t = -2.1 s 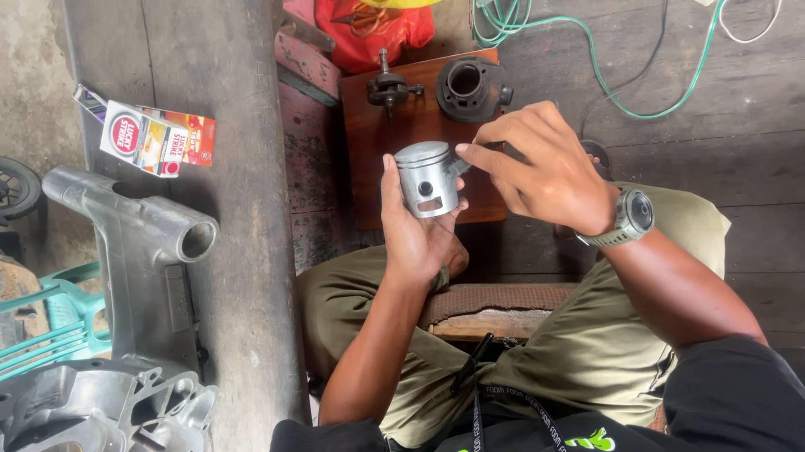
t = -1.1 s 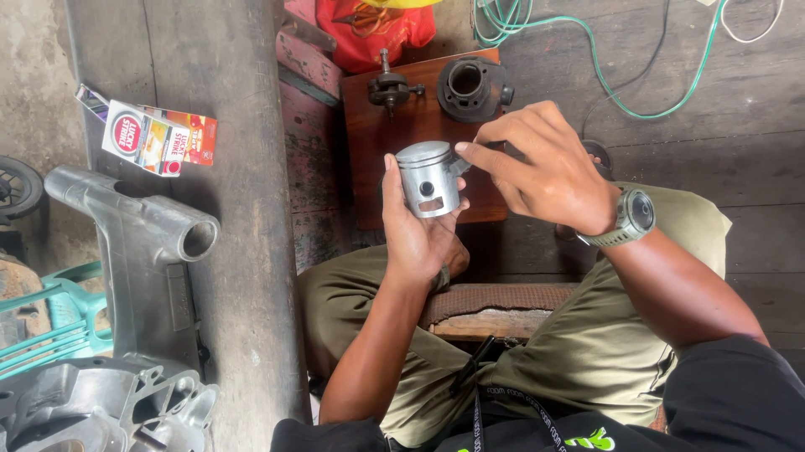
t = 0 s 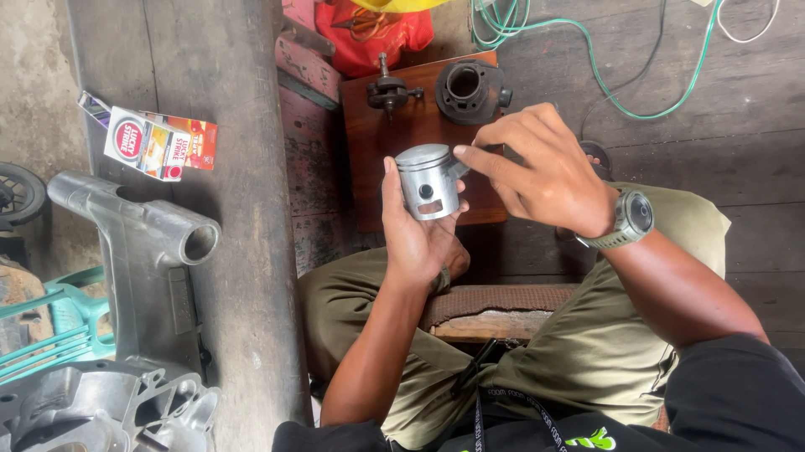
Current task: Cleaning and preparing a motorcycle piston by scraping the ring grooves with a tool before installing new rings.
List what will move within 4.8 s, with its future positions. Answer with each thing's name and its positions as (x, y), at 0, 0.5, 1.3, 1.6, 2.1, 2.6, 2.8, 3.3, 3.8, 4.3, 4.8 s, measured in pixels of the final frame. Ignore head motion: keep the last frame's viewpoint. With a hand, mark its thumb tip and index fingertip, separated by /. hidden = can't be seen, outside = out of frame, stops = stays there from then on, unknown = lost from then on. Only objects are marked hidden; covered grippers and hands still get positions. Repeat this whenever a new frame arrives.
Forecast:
flat metal scraping blade: (459, 168) (458, 180) (461, 168) (457, 182) (459, 168) (455, 186) (459, 167) (457, 182) (454, 188) (460, 168) (456, 187)
right hand: (495, 152)/(461, 150) (489, 165)/(457, 165) (497, 153)/(464, 150) (486, 166)/(455, 164) (494, 154)/(462, 150) (483, 175)/(454, 170) (493, 152)/(461, 149) (485, 171)/(458, 166) (481, 179)/(453, 172) (496, 153)/(463, 149) (484, 174)/(455, 169)

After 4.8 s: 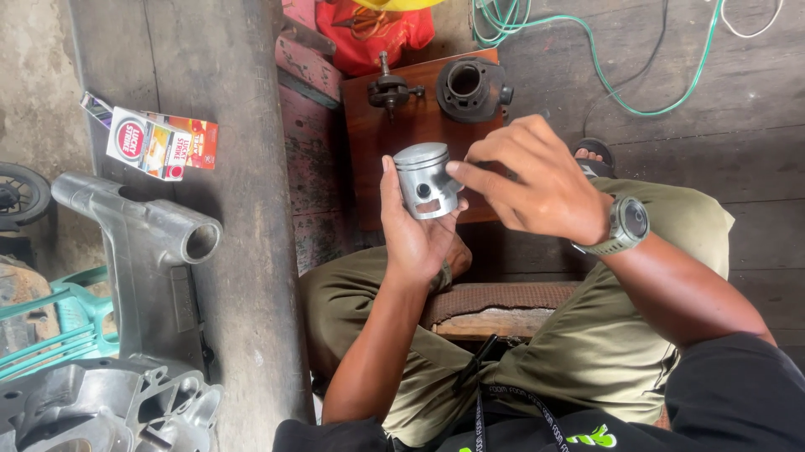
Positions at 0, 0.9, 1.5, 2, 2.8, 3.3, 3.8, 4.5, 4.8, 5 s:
flat metal scraping blade: (455, 185) (457, 177) (455, 183) (457, 172) (462, 162) (458, 174) (461, 169) (459, 173) (457, 179) (462, 163)
right hand: (483, 172)/(454, 166) (487, 161)/(457, 158) (484, 168)/(454, 164) (491, 157)/(457, 153) (499, 148)/(465, 142) (491, 162)/(458, 157) (495, 153)/(460, 149) (497, 156)/(460, 157) (489, 165)/(458, 163) (497, 148)/(465, 142)

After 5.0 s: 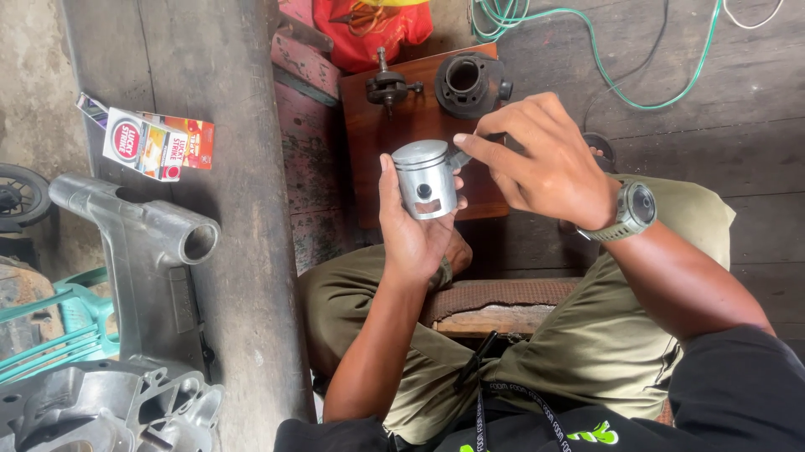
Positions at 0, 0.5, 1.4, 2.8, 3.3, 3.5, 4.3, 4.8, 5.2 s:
left hand: (383, 157)/(442, 153) (385, 158)/(441, 153) (383, 159)/(435, 154) (386, 163)/(427, 152) (391, 165)/(419, 139) (392, 165)/(423, 137) stops
right hand: (495, 143)/(463, 138) (492, 157)/(457, 156) (493, 146)/(460, 144) (492, 147)/(460, 142) (484, 155)/(456, 151) (494, 145)/(461, 141) (498, 141)/(461, 137) (490, 157)/(457, 155) (486, 157)/(457, 153)

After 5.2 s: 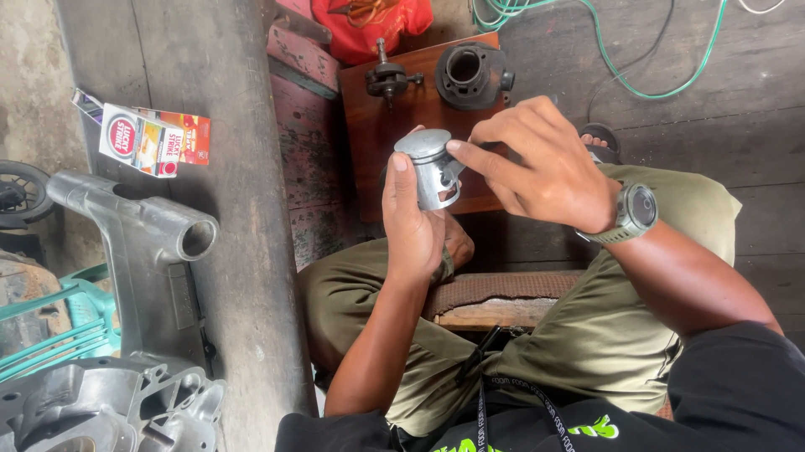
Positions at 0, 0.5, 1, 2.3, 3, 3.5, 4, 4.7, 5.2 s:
flat metal scraping blade: (455, 166) (461, 150) (458, 160) (463, 148) (461, 148) (461, 153) (461, 156) (461, 156) (464, 148)
left hand: (396, 159)/(421, 130) (398, 157)/(415, 129) (406, 161)/(411, 130) (417, 163)/(404, 132) (412, 162)/(409, 135) (409, 165)/(412, 133) (402, 162)/(418, 133) stops
right hand: (486, 149)/(456, 146) (497, 133)/(465, 129) (490, 144)/(458, 139) (502, 133)/(467, 126) (499, 132)/(465, 126) (495, 139)/(462, 131) (496, 140)/(462, 135) (498, 138)/(464, 134) (501, 133)/(467, 128)

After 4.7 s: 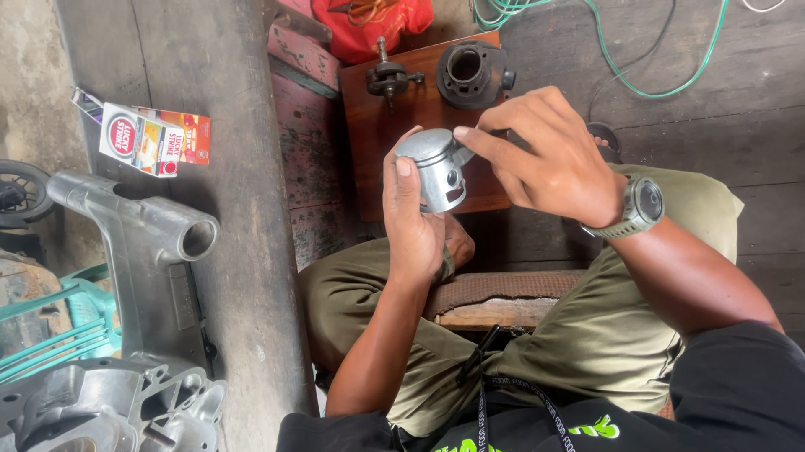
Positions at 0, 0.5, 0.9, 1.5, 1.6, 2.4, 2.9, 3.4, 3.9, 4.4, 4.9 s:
left hand: (401, 160)/(421, 131) (398, 160)/(423, 130) (398, 159)/(426, 131) (395, 161)/(429, 132) (396, 160)/(431, 133) (390, 161)/(437, 133) stops

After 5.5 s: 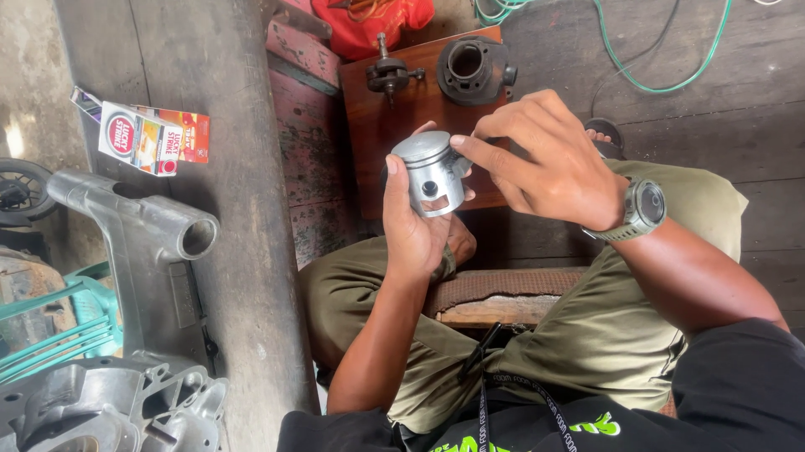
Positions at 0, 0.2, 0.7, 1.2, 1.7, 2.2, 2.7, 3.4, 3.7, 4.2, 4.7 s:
right hand: (499, 145)/(460, 142) (500, 137)/(463, 131) (496, 150)/(458, 145) (497, 132)/(463, 127) (492, 149)/(456, 142) (489, 139)/(457, 134) (488, 158)/(457, 148) (485, 167)/(468, 157) (488, 149)/(468, 145) (485, 162)/(466, 157) (493, 144)/(471, 140)

